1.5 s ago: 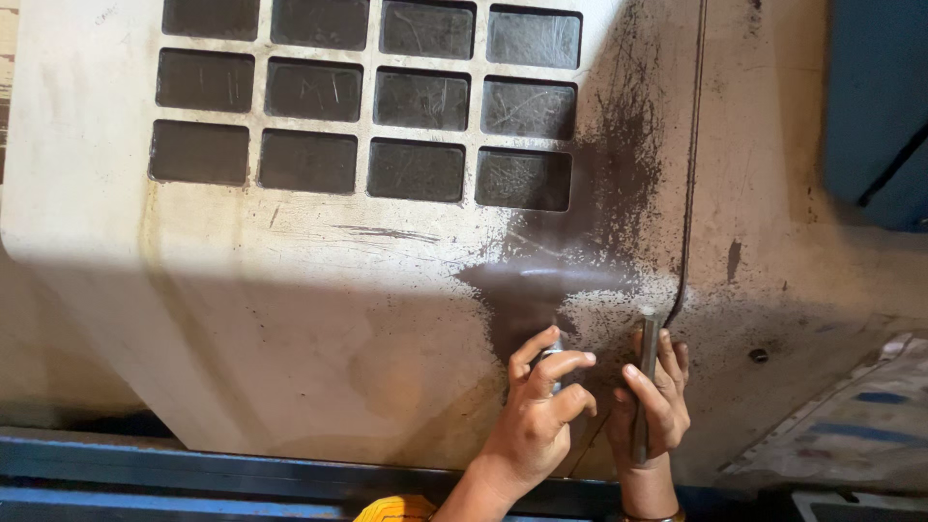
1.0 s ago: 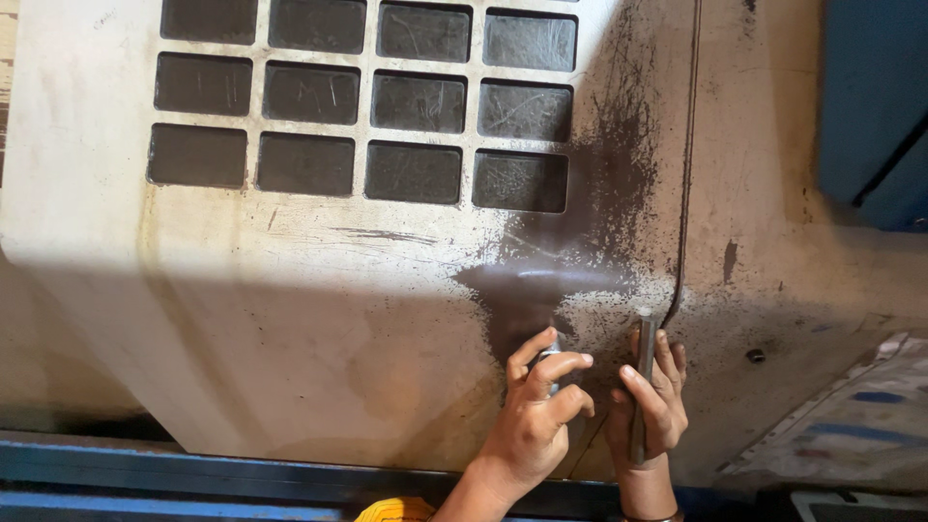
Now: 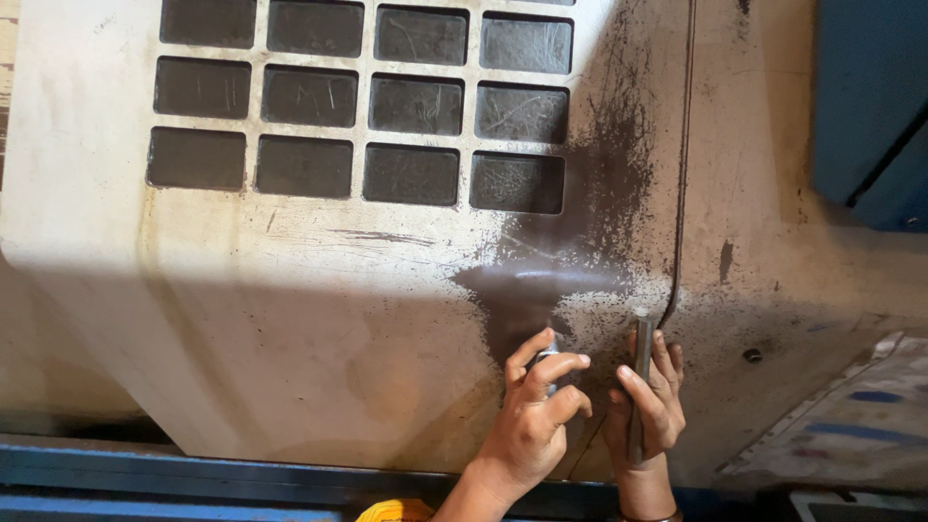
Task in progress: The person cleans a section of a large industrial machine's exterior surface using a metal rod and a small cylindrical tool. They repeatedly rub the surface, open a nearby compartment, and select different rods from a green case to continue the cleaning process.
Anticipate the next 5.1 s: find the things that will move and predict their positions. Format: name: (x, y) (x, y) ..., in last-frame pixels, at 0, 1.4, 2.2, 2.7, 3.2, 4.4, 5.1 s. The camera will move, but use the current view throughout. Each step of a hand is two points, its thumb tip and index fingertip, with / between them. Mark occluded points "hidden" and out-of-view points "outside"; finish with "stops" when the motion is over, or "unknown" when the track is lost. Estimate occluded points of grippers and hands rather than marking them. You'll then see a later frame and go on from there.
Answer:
dull steel rod: (639, 389) (640, 387) (638, 388) (638, 390) (638, 390) (643, 410) (631, 414)
right hand: (614, 390)/(625, 371) (613, 391)/(623, 373) (613, 390)/(623, 372) (612, 391)/(622, 373) (611, 390)/(621, 372) (614, 411)/(623, 380) (598, 411)/(605, 376)

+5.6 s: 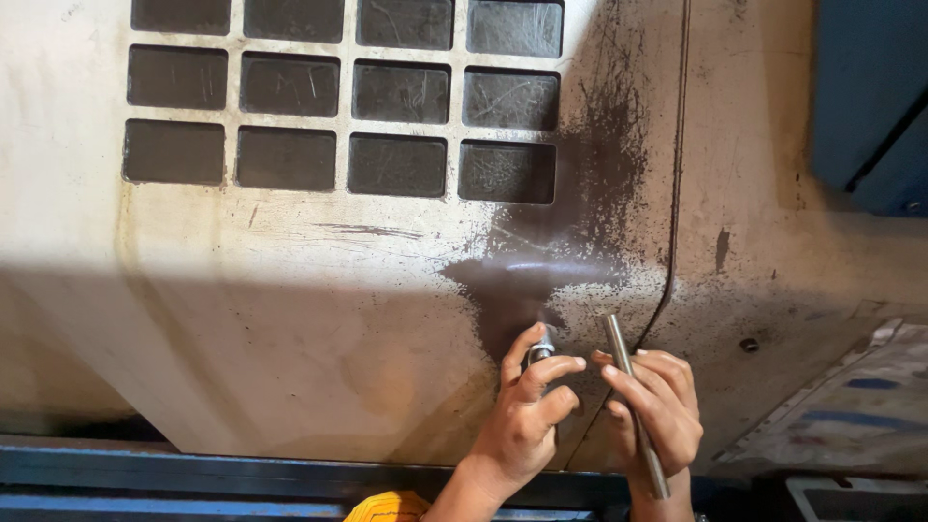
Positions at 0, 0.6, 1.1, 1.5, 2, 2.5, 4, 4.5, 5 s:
sliding machine door with grid window: (348, 229) (348, 229) (348, 229) (348, 229) (353, 232) (346, 233) (214, 224) (166, 228) (170, 224)
dull steel rod: (637, 406) (637, 408) (641, 410) (646, 409) (612, 405) (588, 389) (571, 293) (473, 247) (498, 225)
shiny machined steel rod: hidden hidden hidden hidden hidden hidden hidden (451, 201) (509, 217)
left hand: (559, 397)/(565, 408) (563, 398)/(566, 407) (558, 401)/(569, 409) (553, 401)/(569, 409) (577, 402)/(576, 399) (554, 398)/(549, 393) (405, 393)/(425, 375) (369, 380)/(387, 367) (370, 374)/(389, 365)
right hand: (605, 398)/(611, 365) (605, 401)/(610, 366) (612, 398)/(616, 364) (623, 398)/(619, 362) (601, 397)/(589, 358) (574, 389)/(562, 358) (565, 265)/(527, 270) (481, 208)/(463, 204) (553, 205)/(526, 198)

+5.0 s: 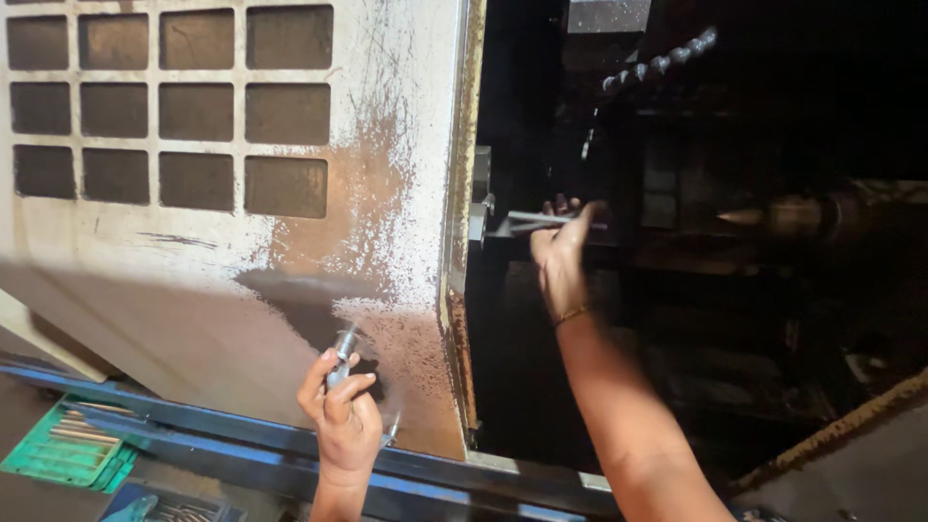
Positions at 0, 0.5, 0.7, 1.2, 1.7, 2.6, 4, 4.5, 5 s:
sliding machine door with grid window: (181, 241) (181, 241) (181, 241) (181, 241) (181, 241) (181, 241) (286, 212) (294, 242) (356, 247)
dull steel rod: (539, 228) (514, 229) (507, 229) (506, 206) (492, 206) (492, 206) (473, 209) hidden hidden
shiny machined steel rod: (551, 219) (531, 204) (523, 206) (519, 226) (489, 227) (486, 230) hidden hidden hidden
left hand: (357, 383)/(366, 377) (356, 381)/(365, 378) (357, 382)/(366, 378) (362, 379)/(370, 376) (358, 382)/(366, 381) (351, 379)/(357, 374) (340, 322)/(346, 319) (435, 384)/(436, 364) (527, 412)/(542, 404)
right hand: (603, 205)/(572, 197) (570, 183)/(529, 199) (557, 185)/(520, 199) (500, 216)/(543, 203) (474, 235)/(524, 207) (464, 233)/(519, 201) outside unknown

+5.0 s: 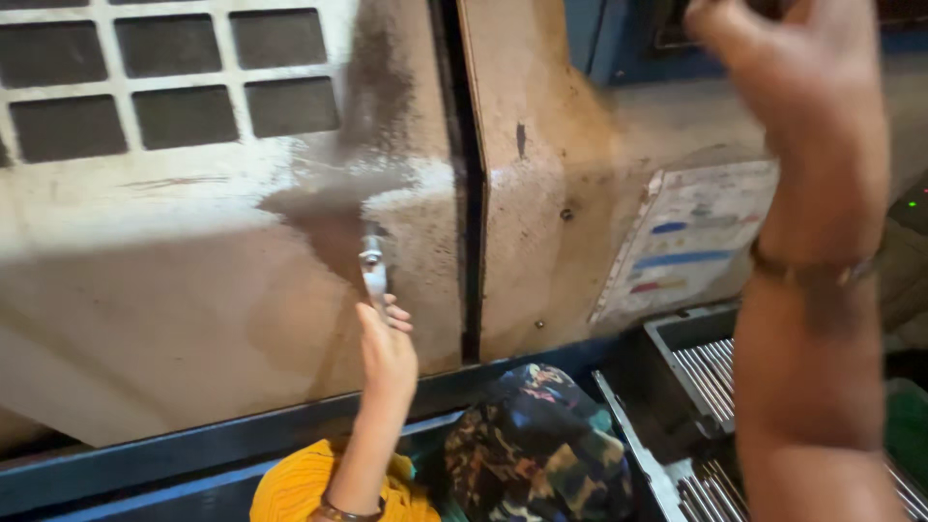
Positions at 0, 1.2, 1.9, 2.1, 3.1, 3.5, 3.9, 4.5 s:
sliding machine door with grid window: (174, 186) (370, 206) stops
shiny machined steel rod: hidden (622, 340) (614, 361) (616, 364) (652, 328) (593, 368) (566, 386) hidden
left hand: (385, 309)/(396, 299) (587, 331)/(582, 305) (625, 358)/(612, 341) (627, 363)/(612, 345) (602, 342)/(600, 329) (605, 366)/(595, 349) (568, 388)/(569, 369) (582, 372)/(574, 368)
right hand: (687, 8)/outside (612, 354)/(614, 330) (598, 368)/(595, 359) (596, 369)/(594, 360) (655, 334)/(645, 318) (580, 376)/(578, 364) (553, 398)/(552, 383) (563, 396)/(561, 386)

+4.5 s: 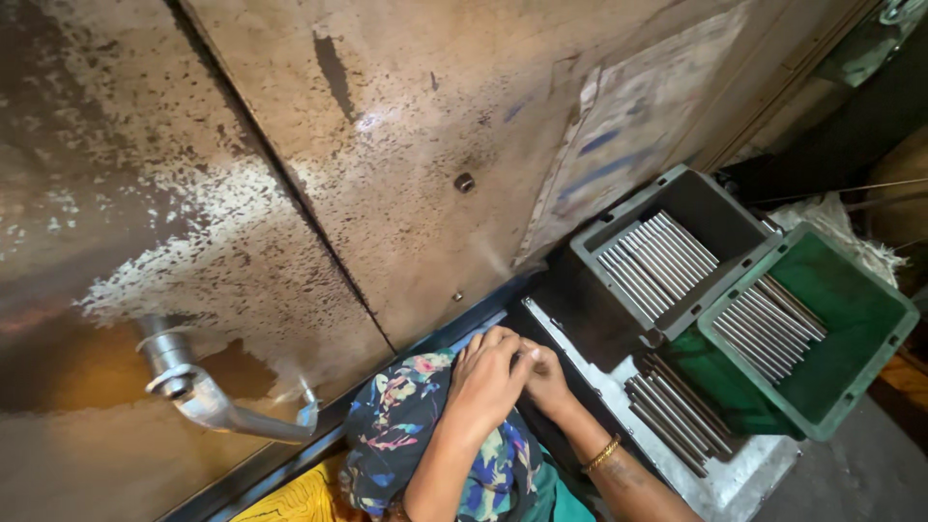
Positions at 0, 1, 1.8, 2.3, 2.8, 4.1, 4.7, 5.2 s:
shiny machined steel rod: hidden (574, 320) (561, 341) (551, 345) (564, 358) (546, 336) (637, 342) (587, 318)
left hand: (534, 357)/(522, 348) (559, 324)/(555, 318) (526, 295)/(543, 313) (535, 297)/(547, 323) (531, 293)/(539, 320) (524, 292)/(533, 317) (543, 292)/(553, 316) (563, 310)/(564, 320)
right hand: (511, 361)/(506, 349) (562, 329)/(569, 329) (569, 349)/(558, 343) (559, 350)/(556, 362) (575, 368)/(563, 362) (555, 349)/(551, 337) (594, 340)/(602, 354) (571, 331)/(574, 321)

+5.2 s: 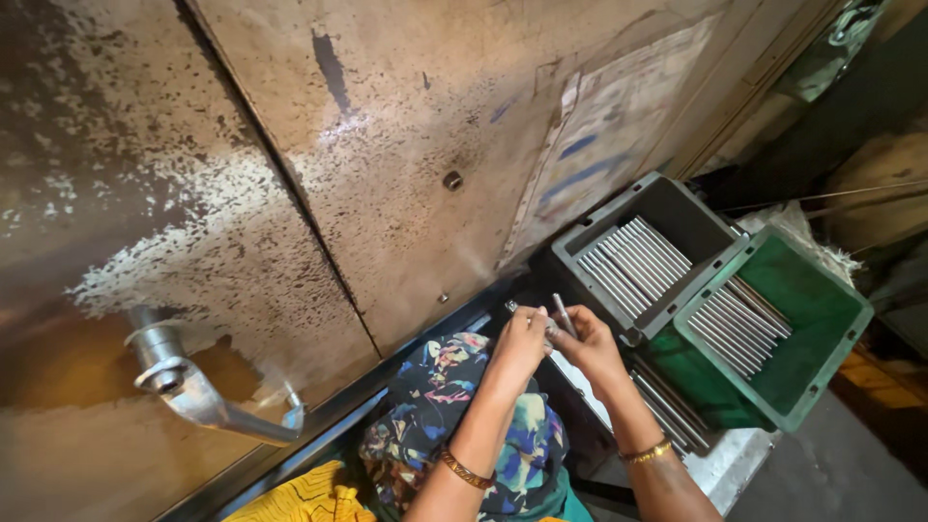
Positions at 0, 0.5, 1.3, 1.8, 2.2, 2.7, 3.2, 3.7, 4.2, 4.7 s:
shiny machined steel rod: (566, 319) (570, 323) (513, 331) outside outside outside outside outside outside outside
left hand: (543, 310)/(543, 321) (542, 315)/(543, 308) (482, 391)/(468, 339) outside outside outside outside outside outside outside
right hand: (550, 331)/(553, 321) (555, 333)/(560, 334) (516, 355)/(506, 326) outside outside outside outside outside outside outside

